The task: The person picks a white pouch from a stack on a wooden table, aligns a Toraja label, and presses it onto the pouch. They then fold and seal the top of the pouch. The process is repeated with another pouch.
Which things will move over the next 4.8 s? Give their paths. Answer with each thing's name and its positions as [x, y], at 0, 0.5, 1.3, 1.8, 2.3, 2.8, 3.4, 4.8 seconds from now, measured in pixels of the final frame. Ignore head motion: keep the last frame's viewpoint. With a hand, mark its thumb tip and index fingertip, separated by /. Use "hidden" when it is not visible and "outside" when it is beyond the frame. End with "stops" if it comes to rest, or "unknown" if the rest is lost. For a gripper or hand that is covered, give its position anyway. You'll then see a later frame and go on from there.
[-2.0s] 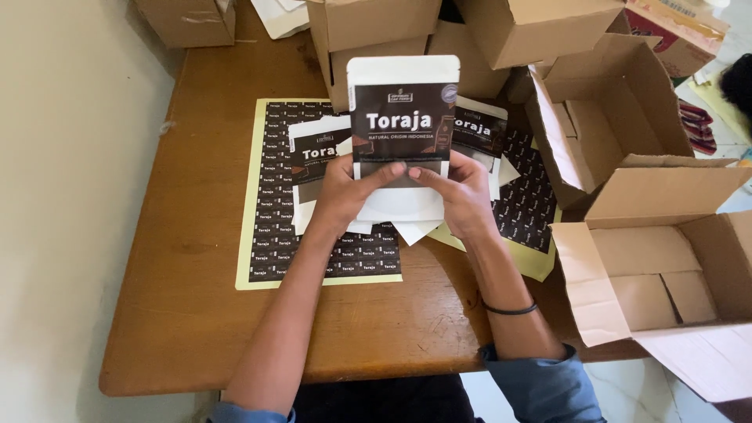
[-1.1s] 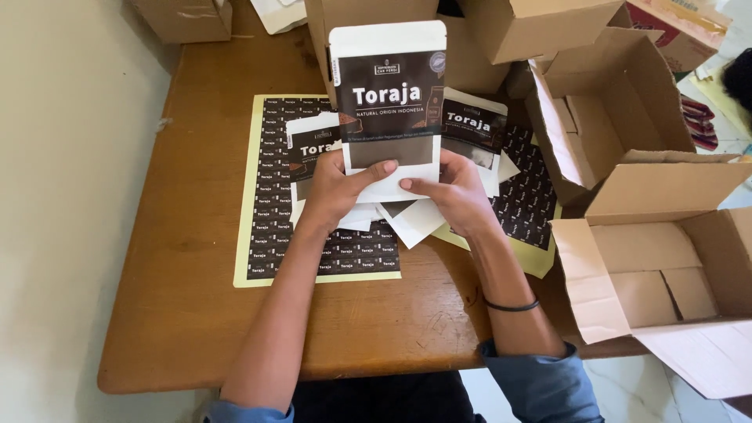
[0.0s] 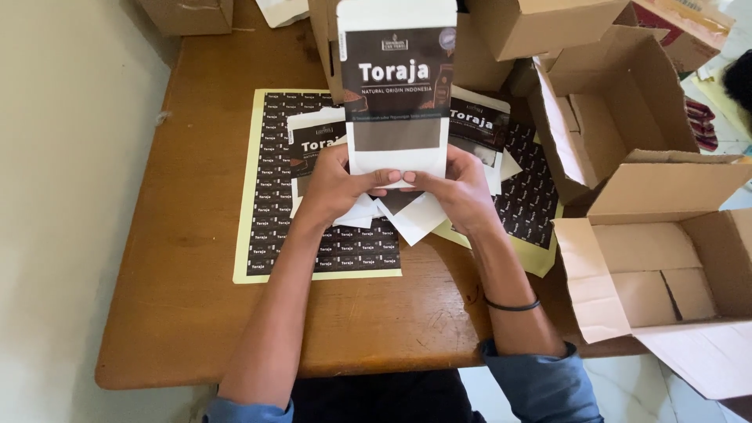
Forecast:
white pouch with Toraja label: [397, 94] [400, 95] [405, 116] [406, 117] [405, 124] [412, 134] [416, 135] [405, 165]
left hand: [402, 174]/[392, 156] [400, 157]/[391, 153] [398, 159]/[393, 148] [383, 155]/[381, 161] [397, 157]/[391, 155] [392, 148]/[388, 173] [372, 125]/[373, 174] [401, 162]/[388, 163]
right hand: [400, 178]/[410, 156] [400, 176]/[412, 155] [403, 167]/[414, 146] [405, 167]/[417, 148] [409, 162]/[417, 146] [418, 149]/[420, 138] [424, 148]/[429, 141] [408, 162]/[417, 148]

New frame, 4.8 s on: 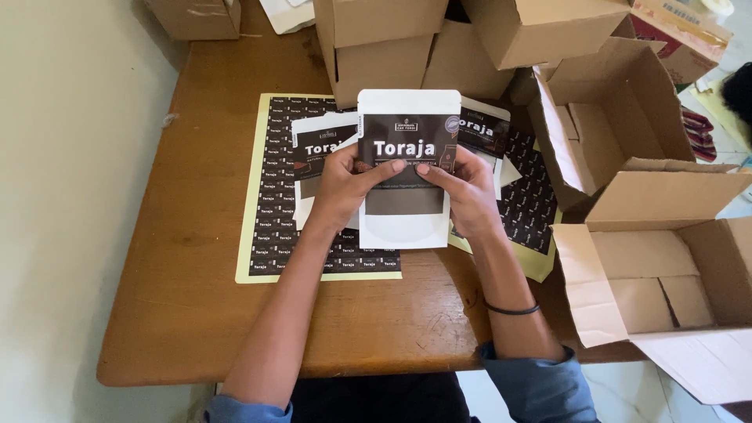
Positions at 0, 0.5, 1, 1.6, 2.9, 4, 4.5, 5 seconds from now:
white pouch with Toraja label: [407, 169] [410, 177] [410, 189] [413, 194] [411, 209] stops
left hand: [403, 166]/[390, 166] [394, 155]/[389, 171] [408, 165]/[400, 164] [354, 146]/[342, 105] [414, 154]/[406, 159] [401, 153]/[398, 158] [406, 152]/[400, 159] [410, 148]/[403, 154]
right hand: [410, 166]/[418, 153] [417, 159]/[425, 152] [421, 156]/[429, 155] [424, 152]/[429, 157] [418, 153]/[425, 159] [412, 151]/[420, 161] stops

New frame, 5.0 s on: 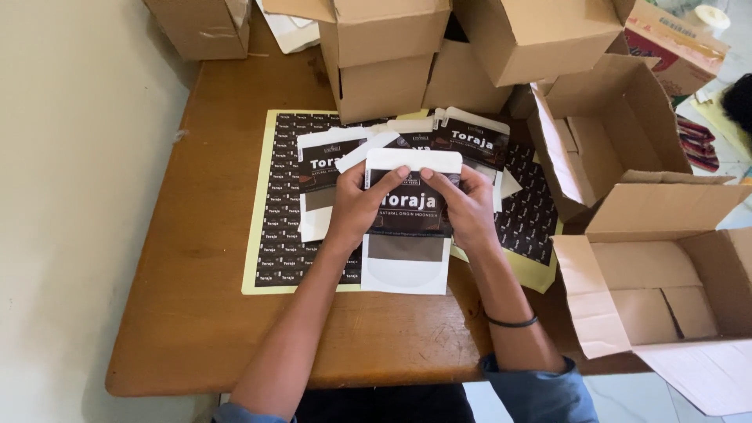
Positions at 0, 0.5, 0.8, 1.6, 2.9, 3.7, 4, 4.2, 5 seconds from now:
left hand: [411, 163]/[404, 168] [415, 166]/[406, 173] [414, 167]/[405, 175] [414, 176]/[403, 160] [403, 176]/[385, 148] [396, 168]/[375, 148] [388, 162]/[372, 147] [378, 161]/[364, 149] [375, 156]/[387, 184]
right hand: [414, 163]/[422, 174] [411, 166]/[421, 176] [410, 168]/[420, 176] [409, 174]/[420, 183] [418, 168]/[425, 173] [429, 161]/[430, 176] [426, 161]/[425, 177] [441, 158]/[433, 189] [453, 158]/[441, 191]

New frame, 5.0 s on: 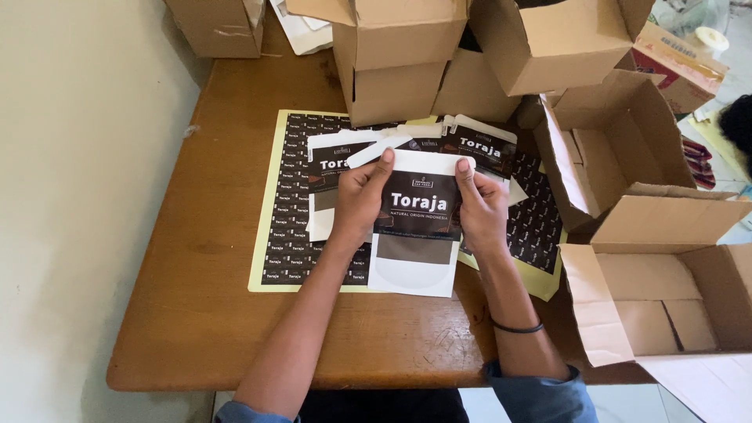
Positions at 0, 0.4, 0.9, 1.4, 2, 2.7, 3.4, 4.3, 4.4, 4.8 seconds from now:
left hand: [388, 159]/[397, 188] [391, 160]/[398, 192] [391, 158]/[394, 195] [400, 164]/[398, 201] [405, 168]/[400, 202] [418, 176]/[407, 203] [425, 179]/[416, 186] [420, 172]/[413, 182] [419, 170]/[412, 182] [402, 169]/[402, 190]
right hand: [464, 164]/[451, 196] [463, 164]/[450, 192] [459, 161]/[442, 189] [456, 166]/[445, 191] [447, 164]/[438, 191] [433, 167]/[431, 191] [425, 176]/[433, 193] [429, 171]/[437, 179] [432, 170]/[438, 176] [449, 164]/[443, 177]

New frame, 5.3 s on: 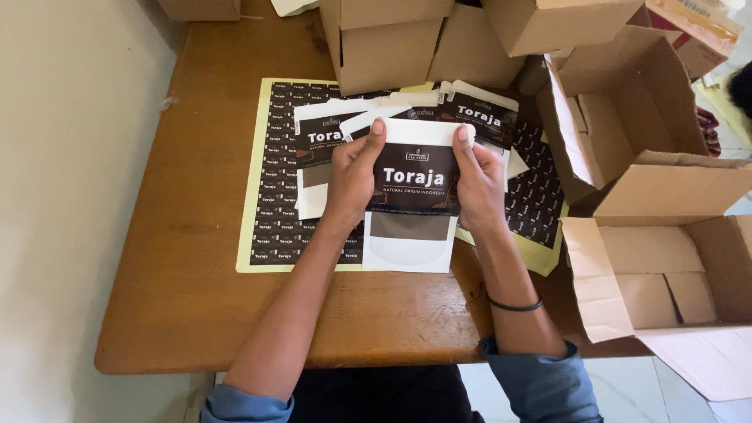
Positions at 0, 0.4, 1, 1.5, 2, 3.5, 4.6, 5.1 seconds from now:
white pouch with Toraja label: [414, 195] [416, 197] [416, 189] [416, 176] [420, 159] [418, 125] [412, 108] [410, 106]
left hand: [374, 130]/[392, 162] [422, 147]/[411, 164] [426, 169]/[415, 154] [420, 148]/[409, 159] [423, 151]/[413, 157] [411, 155]/[402, 153] [412, 172]/[404, 151] [412, 186]/[404, 157]
right hand: [462, 126]/[437, 153] [454, 130]/[437, 156] [433, 140]/[435, 147] [414, 153]/[425, 145] [429, 139]/[434, 144] [410, 159]/[422, 145] [407, 176]/[416, 150] [407, 184]/[416, 148]

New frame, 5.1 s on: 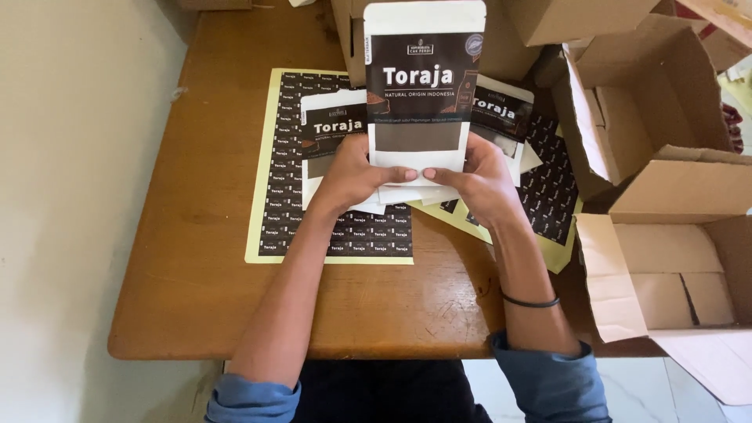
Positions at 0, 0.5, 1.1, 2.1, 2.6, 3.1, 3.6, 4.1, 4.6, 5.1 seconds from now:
white pouch with Toraja label: [421, 95] [434, 105] [446, 106] [420, 106] [417, 116] [422, 138] [423, 157] [421, 174] [418, 189] [417, 204]
left hand: [421, 178]/[414, 148] [426, 193]/[422, 146] [474, 204]/[423, 92] [412, 177]/[402, 158] [415, 169]/[408, 159] [420, 174]/[409, 159] [421, 166]/[408, 160] [424, 169]/[407, 156] [424, 165]/[404, 161] [423, 152]/[401, 174]
right hand: [416, 176]/[426, 139] [430, 166]/[436, 137] [498, 121]/[445, 131] [423, 183]/[429, 146] [423, 169]/[428, 149] [427, 171]/[433, 152] [433, 159]/[437, 147] [424, 163]/[435, 145] [427, 156]/[431, 158] [422, 155]/[431, 153]

